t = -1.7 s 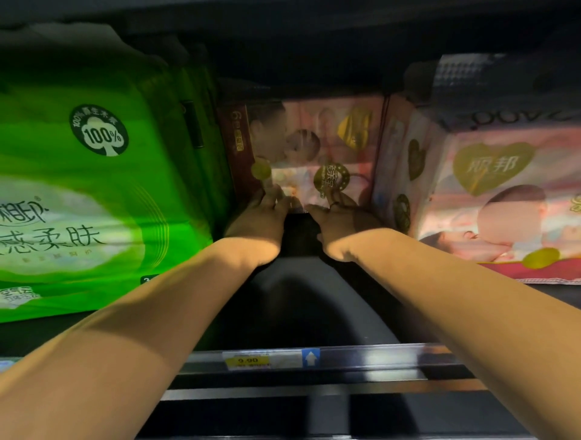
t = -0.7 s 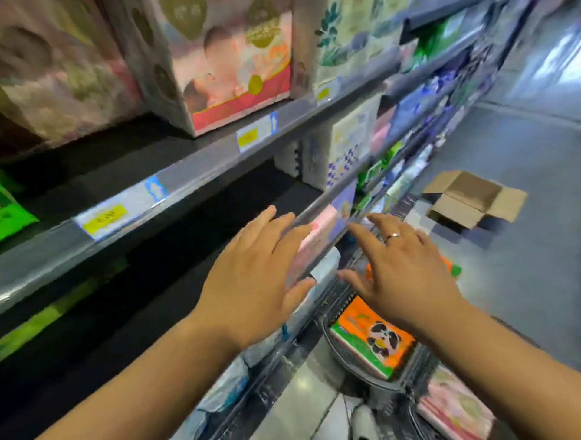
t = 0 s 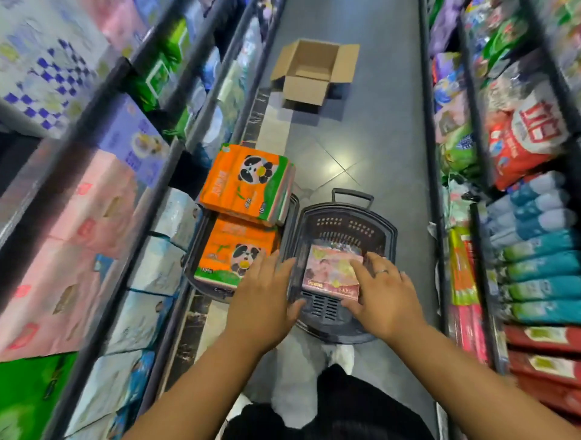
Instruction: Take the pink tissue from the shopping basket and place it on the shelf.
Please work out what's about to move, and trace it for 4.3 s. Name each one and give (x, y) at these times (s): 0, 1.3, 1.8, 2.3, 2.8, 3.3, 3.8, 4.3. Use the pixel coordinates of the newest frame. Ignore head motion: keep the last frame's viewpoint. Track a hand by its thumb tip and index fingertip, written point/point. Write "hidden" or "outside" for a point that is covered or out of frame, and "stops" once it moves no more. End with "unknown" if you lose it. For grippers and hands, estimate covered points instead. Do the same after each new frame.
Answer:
pink tissue pack: (332, 271) (335, 269) (334, 271) (334, 274) (338, 270) (338, 257) (301, 241) (144, 278)
left hand: (304, 298)/(291, 255) (328, 273)/(307, 266) (327, 272)/(308, 269) (324, 276)/(307, 270) (326, 267)/(302, 259) (325, 261)/(293, 252) (283, 253)/(230, 253) (110, 324)/outside
right hand: (339, 293)/(351, 250) (340, 277)/(360, 279) (339, 275)/(358, 281) (340, 280)/(365, 282) (351, 280)/(371, 280) (357, 261)/(381, 256) (332, 243)/(338, 216) (182, 267)/(199, 208)

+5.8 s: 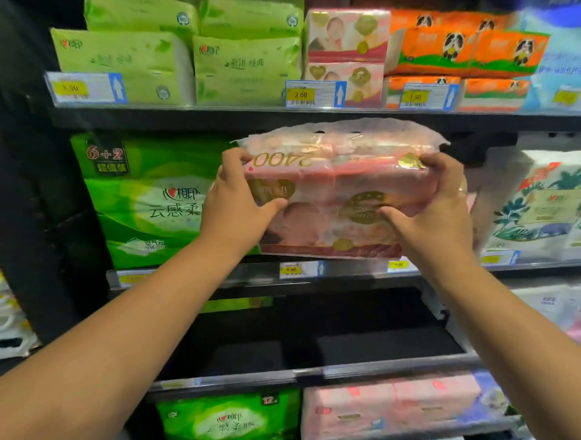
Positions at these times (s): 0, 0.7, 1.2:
pink tissue pack: (336, 200) (325, 203) (318, 205)
left hand: (285, 198)/(248, 155) (291, 200)/(266, 171) (301, 232)/(290, 179)
right hand: (383, 206)/(421, 156) (354, 199)/(375, 169) (335, 230)/(326, 188)

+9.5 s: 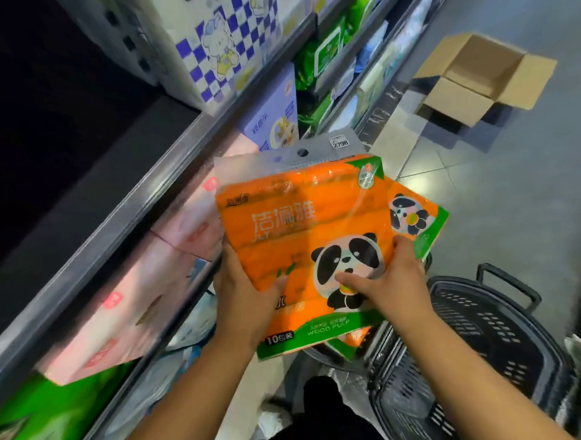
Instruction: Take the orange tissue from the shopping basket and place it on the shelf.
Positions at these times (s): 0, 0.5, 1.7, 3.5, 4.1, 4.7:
orange panda tissue pack: (309, 252) (174, 340) (25, 217) outside outside outside
left hand: (285, 272)/(220, 227) (95, 401)/outside unknown
right hand: (335, 277)/(383, 240) (214, 384)/(317, 280) outside/(11, 128) (35, 150)/outside (40, 133)/outside (64, 120)/(27, 64)

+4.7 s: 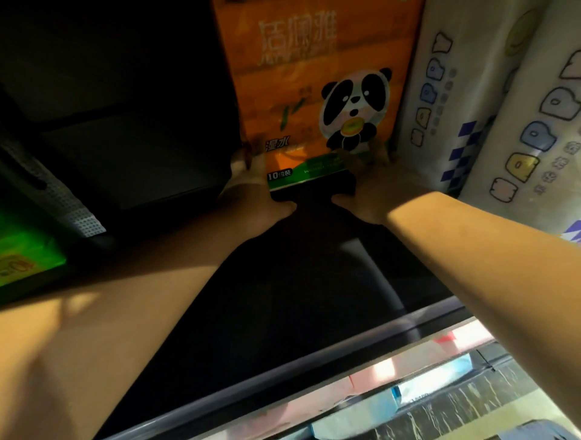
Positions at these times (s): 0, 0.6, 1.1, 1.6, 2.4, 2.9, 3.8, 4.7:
orange panda tissue pack: (318, 86) (304, 137) (304, 137) (304, 137) (304, 137) (304, 137) (304, 137) hidden
orange panda tissue pack: hidden outside outside outside outside outside outside (409, 344)
left hand: (294, 198)/(268, 140) (336, 319)/(323, 216) outside outside outside outside unknown
right hand: (335, 194)/(340, 142) (352, 276)/(377, 194) outside outside outside outside unknown

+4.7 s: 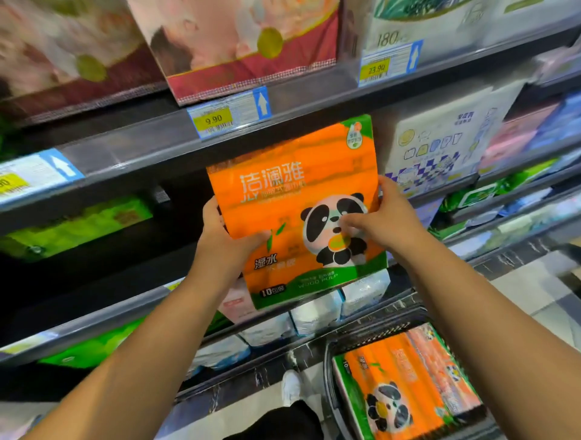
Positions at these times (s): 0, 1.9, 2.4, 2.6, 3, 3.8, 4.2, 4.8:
orange panda tissue pack: (300, 213) (293, 165) (297, 147) (296, 145) (294, 156) (294, 156) hidden hidden
orange panda tissue pack: (390, 388) (390, 388) (390, 388) (390, 388) (390, 388) (390, 388) (390, 388) (414, 369)
left hand: (267, 223)/(228, 189) (275, 198)/(248, 177) unknown
right hand: (342, 215)/(360, 181) (328, 183)/(352, 164) (318, 195)/(321, 183) (307, 188)/(311, 167) (306, 186)/(315, 172) (410, 343)/(425, 328) (406, 403)/(426, 398) (383, 403)/(424, 416)

